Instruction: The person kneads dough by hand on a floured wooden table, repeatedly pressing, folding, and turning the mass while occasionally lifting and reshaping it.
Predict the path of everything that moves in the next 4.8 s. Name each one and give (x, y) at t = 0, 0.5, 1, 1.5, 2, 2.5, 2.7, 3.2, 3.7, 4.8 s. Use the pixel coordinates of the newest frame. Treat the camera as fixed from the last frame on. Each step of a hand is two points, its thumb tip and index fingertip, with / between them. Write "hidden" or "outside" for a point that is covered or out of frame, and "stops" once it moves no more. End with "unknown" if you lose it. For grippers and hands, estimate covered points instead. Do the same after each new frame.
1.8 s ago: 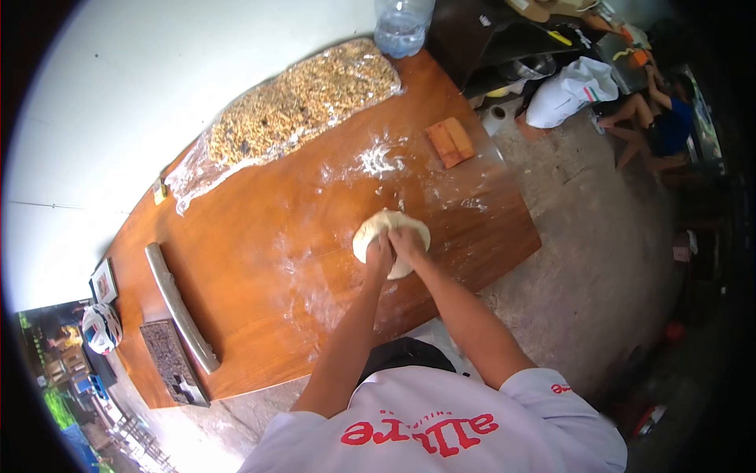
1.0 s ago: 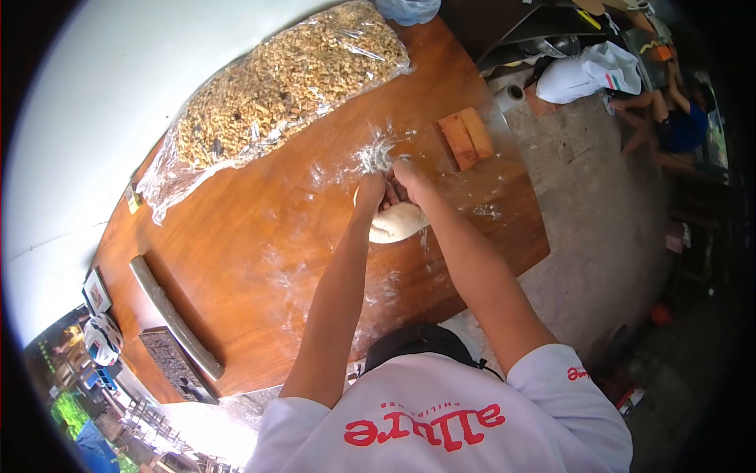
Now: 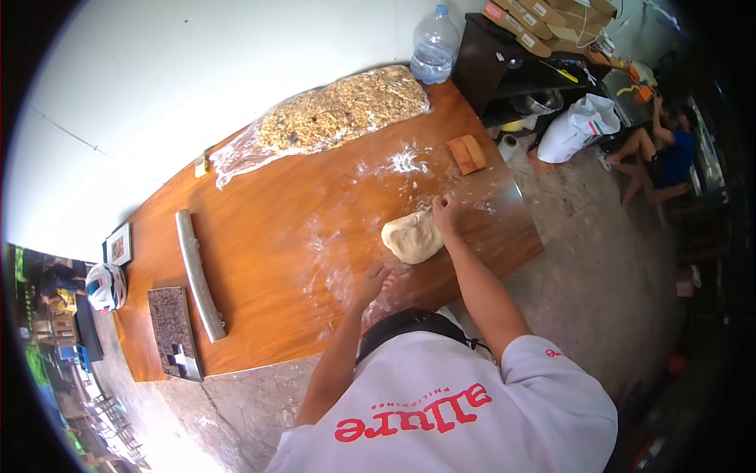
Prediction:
pale dough mass: (413, 236) (404, 249) (407, 252) (413, 220) (415, 207) (420, 245) (418, 232) (415, 207) (419, 228) (420, 201)
left hand: (390, 267)/(395, 271) (381, 263)/(385, 271) (394, 237)/(400, 257) (409, 195)/(414, 214) (407, 175)/(414, 190) (418, 245)/(421, 254) (414, 216)/(416, 234) (407, 166)/(409, 178) (411, 186)/(417, 201) (415, 186)/(420, 200)
right hand: (431, 198)/(436, 205) (390, 272)/(392, 257) (403, 244)/(404, 254) (415, 194)/(412, 203) (413, 175)/(410, 188) (424, 251)/(424, 259) (419, 218)/(417, 230) (407, 176)/(410, 181) (427, 196)/(431, 202) (425, 183)/(422, 196)

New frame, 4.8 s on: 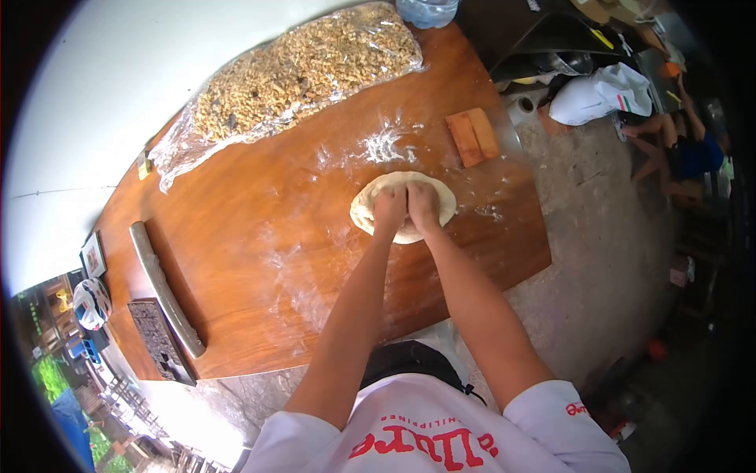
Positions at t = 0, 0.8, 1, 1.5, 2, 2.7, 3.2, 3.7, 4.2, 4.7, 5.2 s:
pale dough mass: (403, 206) (408, 230) (409, 206) (408, 234) (408, 249) (409, 230) (405, 262) (406, 216) (400, 278) (404, 240) (404, 240)
left hand: (397, 184)/(403, 202) (409, 220)/(408, 239) (409, 189)/(414, 201) (406, 231)/(405, 244) (408, 246)/(410, 264) (407, 218)/(407, 229) (407, 259)/(403, 274) (405, 190)/(411, 209) (396, 284)/(397, 297) (406, 229)/(407, 246) (400, 223)/(402, 239)
right hand: (411, 182)/(406, 196) (415, 220)/(410, 229) (414, 187)/(408, 197) (415, 231)/(411, 242) (416, 240)/(407, 250) (421, 220)/(414, 235) (414, 252)/(407, 261) (419, 190)/(412, 200) (406, 285)/(402, 294) (411, 228)/(404, 236) (415, 226)/(407, 239)

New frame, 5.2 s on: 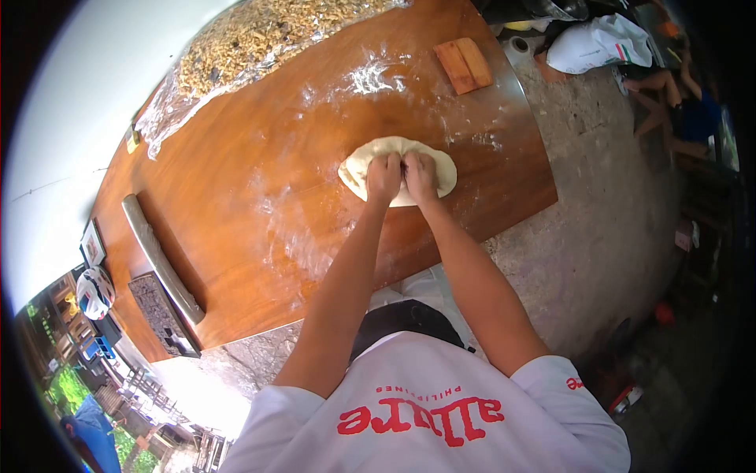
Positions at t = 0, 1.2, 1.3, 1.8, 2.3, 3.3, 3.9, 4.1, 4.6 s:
pale dough mass: (398, 170) (398, 156) (398, 166) (397, 212) (399, 160) (403, 182) (402, 202) (401, 217) (403, 169)
left hand: (392, 152)/(396, 170) (390, 128)/(398, 144) (392, 145)/(398, 160) (399, 223)/(396, 220) (395, 131)/(404, 148) (401, 168)/(406, 182) (401, 205)/(401, 216) (407, 232)/(407, 235) (402, 148)/(407, 163)
right hand: (408, 153)/(401, 169) (406, 127)/(400, 140) (407, 146)/(401, 161) (406, 213)/(397, 223) (411, 132)/(401, 142) (414, 166)/(406, 177) (412, 204)/(408, 217) (414, 223)/(407, 231) (409, 142)/(400, 151)

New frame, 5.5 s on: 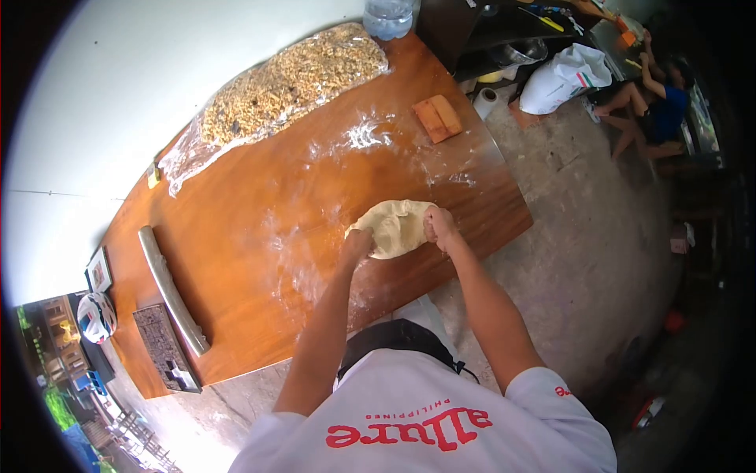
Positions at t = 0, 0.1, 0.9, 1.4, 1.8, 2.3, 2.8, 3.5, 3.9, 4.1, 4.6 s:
pale dough mass: (393, 228) (393, 227) (392, 213) (396, 239) (395, 243) (396, 239) (397, 248) (371, 215) (372, 212) (367, 216) (362, 114)
left hand: (368, 229)/(373, 246) (368, 226)/(369, 242) (373, 192)/(368, 204) (383, 252)/(386, 255) (375, 242)/(365, 224) (389, 231)/(382, 221) (384, 260)/(369, 238) (365, 285)/(363, 271) (340, 260)/(339, 258) (339, 228)/(345, 233) (338, 114)/(321, 120)
right hand: (426, 211)/(433, 222) (423, 212)/(432, 219) (401, 181)/(406, 187) (412, 241)/(413, 252) (408, 228)/(418, 213) (406, 229)/(410, 215) (403, 245)/(399, 232) (409, 249)/(401, 241) (388, 196)/(408, 170) (371, 203)/(380, 201) (379, 99)/(382, 102)

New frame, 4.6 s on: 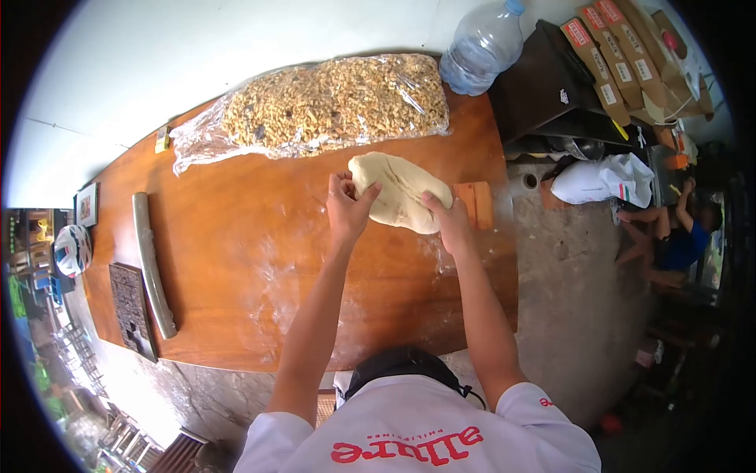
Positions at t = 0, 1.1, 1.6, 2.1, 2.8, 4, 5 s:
pale dough mass: (400, 193) (358, 272) (354, 273) (355, 278) (359, 291) (367, 264) (363, 286)
left hand: (375, 186)/(354, 181) (312, 343)/(324, 337) (285, 344)/(296, 339) (311, 312)/(315, 304) (339, 253)/(338, 245) (370, 232)/(364, 259) (339, 251)/(332, 235)
right hand: (426, 192)/(427, 186) (370, 299)/(367, 291) (347, 312)/(346, 286) (353, 251)/(353, 235) (378, 260)/(376, 261) (370, 264)/(374, 266) (354, 303)/(369, 288)

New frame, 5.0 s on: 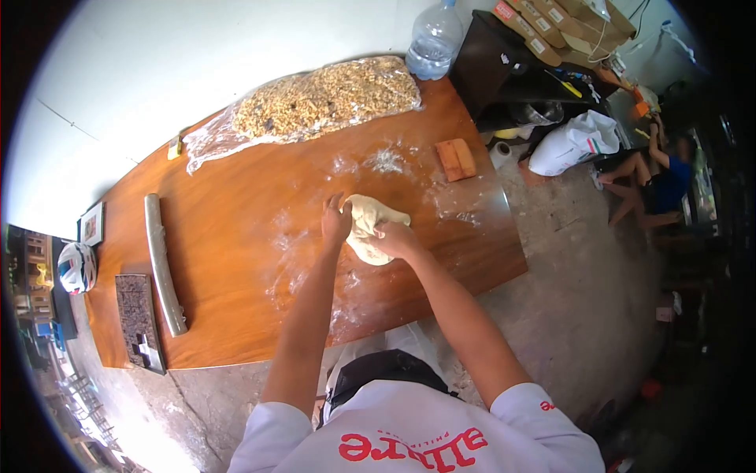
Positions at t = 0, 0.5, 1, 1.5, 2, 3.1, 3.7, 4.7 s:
pale dough mass: (374, 228) (381, 227) (372, 227) (376, 227) (382, 243) (380, 202) (364, 240) (373, 265)
left hand: (349, 200)/(340, 191) (371, 224)/(363, 201) (394, 252)/(375, 230) (364, 223)/(361, 231) (378, 251)/(380, 276) (358, 193)/(345, 179) (351, 267)/(340, 264) (384, 290)/(376, 264)
right hand: (369, 240)/(380, 231) (361, 266)/(375, 230) (381, 213)/(379, 203) (355, 169)/(358, 180) (382, 259)/(384, 251) (406, 191)/(411, 189) (355, 248)/(356, 221) (374, 285)/(372, 260)

